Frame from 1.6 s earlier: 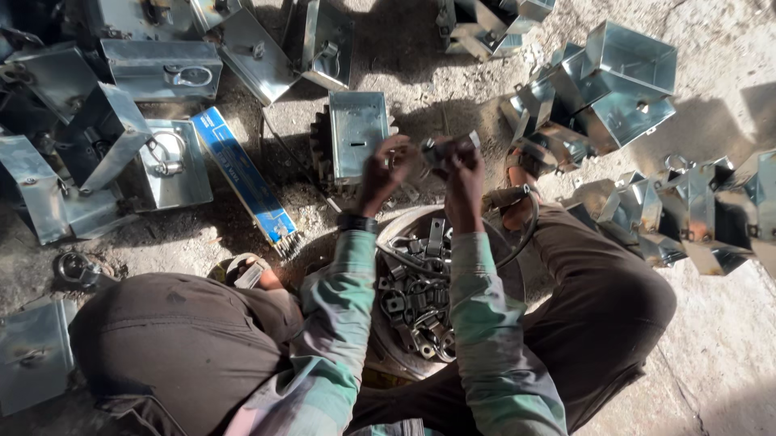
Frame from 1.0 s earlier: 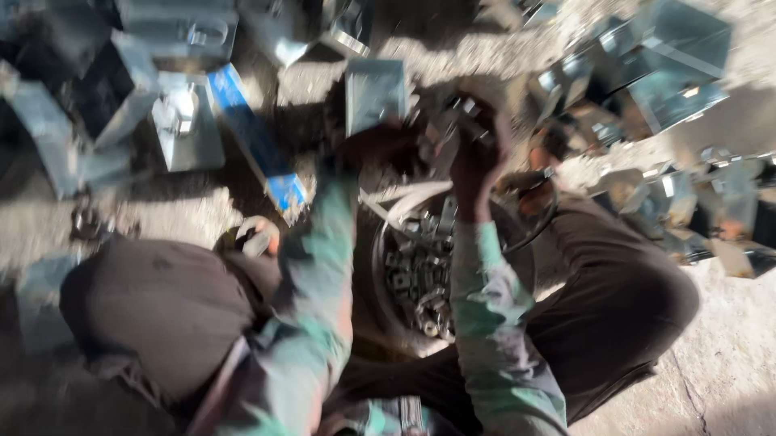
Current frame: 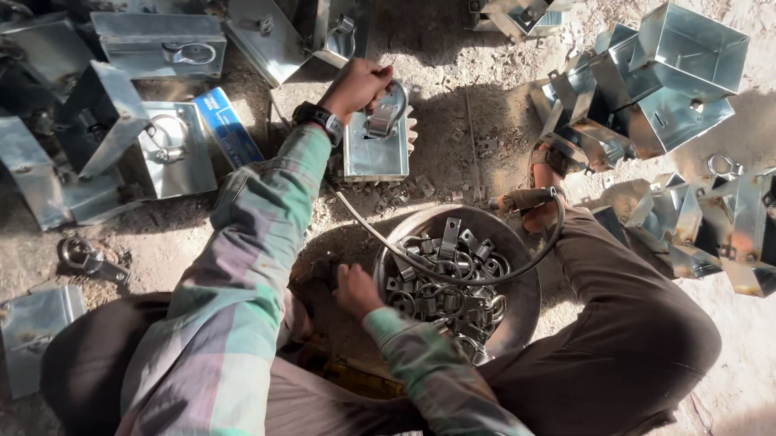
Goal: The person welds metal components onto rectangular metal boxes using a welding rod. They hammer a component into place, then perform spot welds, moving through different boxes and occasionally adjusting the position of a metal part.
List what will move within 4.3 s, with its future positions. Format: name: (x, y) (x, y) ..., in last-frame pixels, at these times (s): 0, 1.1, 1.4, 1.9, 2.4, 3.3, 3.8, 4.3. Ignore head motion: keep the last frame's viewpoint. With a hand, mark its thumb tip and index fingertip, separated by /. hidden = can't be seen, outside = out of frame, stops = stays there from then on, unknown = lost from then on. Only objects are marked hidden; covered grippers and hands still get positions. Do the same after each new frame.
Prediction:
metal ring with tab: (387, 109) (389, 124) (386, 124) (389, 128) (386, 118) (396, 119) (391, 118) (376, 131)
ball-peen hammer: hidden (354, 296) (402, 277) (456, 238) (445, 217) (477, 165) (426, 176) (483, 192)
left hand: (389, 74)/(392, 88) (391, 91)/(378, 106) (389, 97)/(375, 102) (394, 100)/(380, 108) (391, 88)/(380, 93) (402, 94)/(383, 101) (396, 100)/(397, 96) (378, 110)/(395, 97)
right hand: (332, 290)/(342, 273) (333, 285)/(346, 265) (386, 270)/(395, 248) (443, 238)/(458, 229) (433, 223)/(448, 211) (455, 196)/(466, 176) (418, 187)/(430, 172) (466, 182)/(472, 194)

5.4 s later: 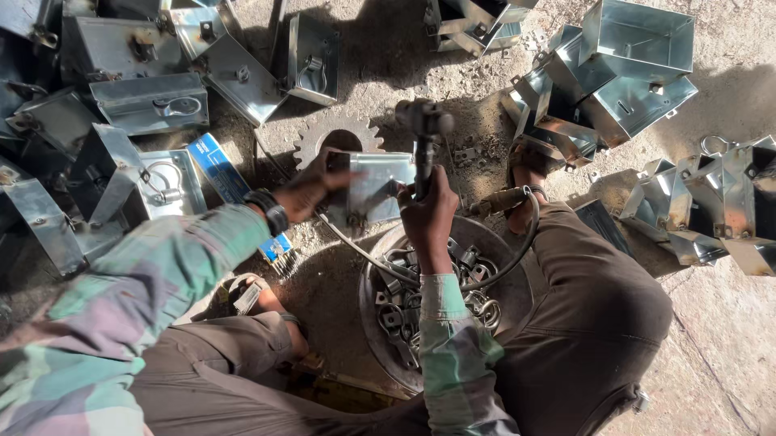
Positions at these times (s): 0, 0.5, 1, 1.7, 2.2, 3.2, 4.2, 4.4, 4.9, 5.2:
slotted steel box: (373, 185) (329, 143) (328, 127) (308, 105) (331, 155) (328, 150) (329, 139) stops
ball-peen hammer: (423, 170) (433, 183) (373, 179) (380, 235) (368, 268) (343, 332) stops
welding electrode holder with rod: (500, 201) (500, 201) (500, 201) (500, 201) (500, 201) (489, 186) (507, 132) (514, 196) (454, 237) (454, 249)
left hand: (358, 171)/(341, 157) (342, 124)/(317, 91) (346, 101)/(322, 74) (283, 96)/(292, 92) (330, 170)/(334, 171) (326, 141)/(324, 136) (327, 115)/(327, 121) (331, 116)/(327, 117) (321, 126)/(319, 128) (320, 130)/(319, 130)
right hand: (403, 187)/(420, 185) (425, 169)/(431, 187) (375, 175)/(381, 182) (371, 226)/(375, 228) (324, 302)/(327, 302) (484, 187)/(479, 172) (495, 164)/(562, 140) (512, 218)/(550, 204) (427, 260)/(473, 242) (434, 267)/(473, 250)

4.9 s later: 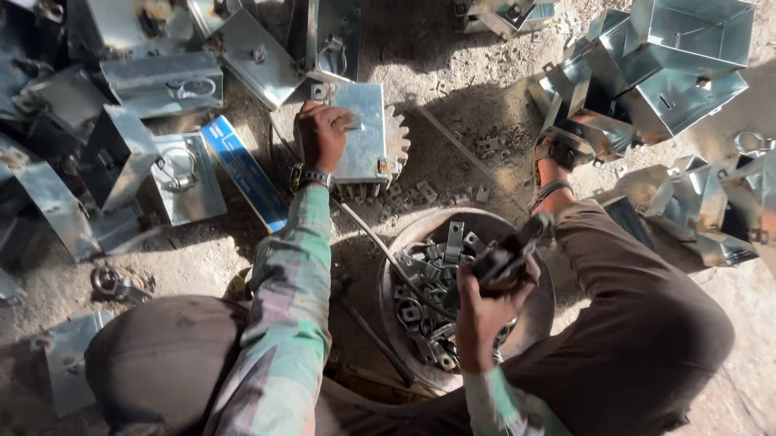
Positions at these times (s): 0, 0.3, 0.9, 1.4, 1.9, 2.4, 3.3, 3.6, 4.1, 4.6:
slotted steel box: (356, 133) (356, 133) (356, 133) (356, 133) (356, 133) (356, 133) (355, 134) (359, 129) (342, 58) (360, 46)
welding electrode holder with rod: (509, 257) (504, 265) (496, 254) (494, 249) (495, 248) (496, 247) (521, 270) (693, 215) (606, 183) (591, 167)
left hand: (346, 115)/(344, 118) (345, 120)/(344, 120) (346, 119)/(344, 118) (347, 118)/(346, 118) (347, 119)/(346, 119) (338, 121)/(345, 119) (351, 119)/(324, 102) (396, 167)/(327, 146) (272, 80)/(310, 61) (319, 87)/(322, 69)
right hand: (468, 270)/(516, 251) (474, 276)/(513, 257) (467, 271)/(504, 251) (465, 269)/(502, 247) (465, 269)/(499, 246) (464, 269)/(498, 245) (499, 267)/(539, 248) (654, 211)/(708, 190) (586, 174)/(609, 169) (579, 172)/(612, 156)

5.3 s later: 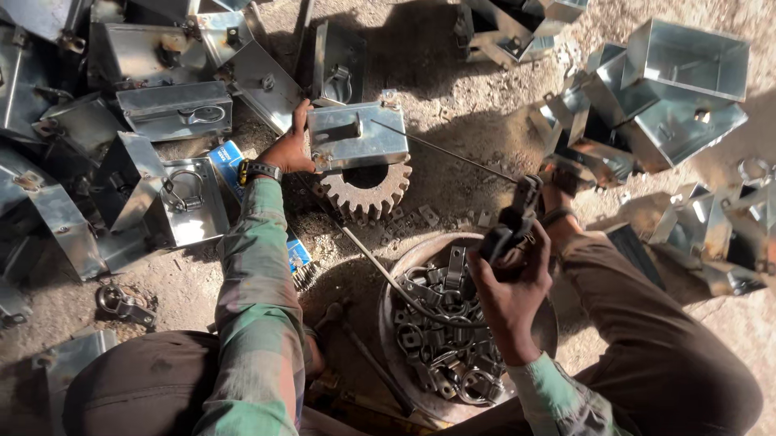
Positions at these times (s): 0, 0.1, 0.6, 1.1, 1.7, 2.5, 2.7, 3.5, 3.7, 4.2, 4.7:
slotted steel box: (356, 136) (357, 134) (359, 132) (357, 132) (355, 129) (355, 128) (364, 123) (384, 99) (385, 101) stops
welding electrode holder with rod: (512, 224) (505, 223) (489, 214) (495, 211) (506, 210) (546, 201) (556, 206) (487, 198) (484, 202) (474, 209) (469, 209)
left hand: (316, 169)/(303, 98) (315, 168)/(303, 97) (313, 166)/(307, 99) (315, 167)/(310, 101) (312, 163)/(310, 98) (313, 162)/(310, 97) (332, 156)/(317, 88) (371, 122)/(356, 38) (373, 123)/(359, 40) (375, 124)/(357, 39) (379, 125)/(361, 45)
right hand: (474, 252)/(520, 218) (470, 251)/(515, 214) (460, 240)/(503, 203) (469, 234)/(505, 197) (485, 223)/(510, 200) (507, 224)/(554, 192) (509, 234)/(589, 209) (461, 243)/(513, 186) (459, 243)/(510, 187) (454, 247)/(501, 192) (451, 248)/(494, 191)

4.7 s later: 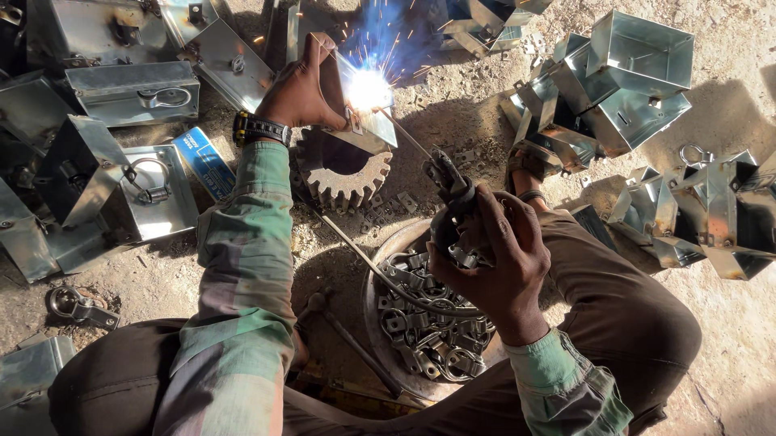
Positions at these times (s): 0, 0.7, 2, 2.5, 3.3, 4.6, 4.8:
welding electrode holder with rod: (453, 202) (462, 199) (562, 158) (595, 134) (497, 139) (433, 167) (433, 167)
slotted steel box: (641, 55) (641, 55) (641, 55) (641, 55) (641, 55) (689, 14) (682, 12)
left hand: (348, 122)/(328, 40) (343, 121)/(325, 41) (338, 118)/(318, 39) (327, 147)/(329, 50) (170, 106)/(119, 91) (255, 177)/(225, 169) (256, 181)/(229, 174)
right hand: (436, 242)/(479, 185) (440, 238)/(488, 181) (517, 205)/(606, 168) (550, 188)/(650, 163) (494, 128)/(518, 119) (608, 36)/(634, 40) (621, 34)/(622, 46)

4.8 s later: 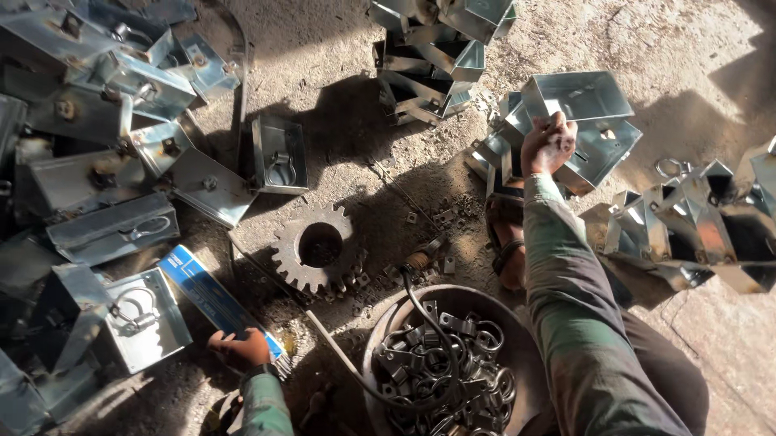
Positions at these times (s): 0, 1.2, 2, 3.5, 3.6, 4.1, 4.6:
ball-peen hammer: outside outside outside outside outside outside (300, 429)
slotted steel box: (578, 99) (297, 262) stops
metal ring with tab: hidden hidden (344, 298) (323, 215) (302, 217) (304, 226) (309, 228)
left hand: (242, 324)/(214, 325) (267, 305)/(255, 305) (286, 249)/(288, 237) (318, 185)/(313, 180) (304, 185)/(296, 183) (294, 204)/(287, 205) (300, 207)/(291, 210)
right hand: (540, 118)/(545, 126) (382, 273)/(385, 264) (376, 273)/(382, 261) (344, 299)/(342, 301) (341, 361)/(346, 364) outside/(328, 400) (299, 412)/(304, 379)

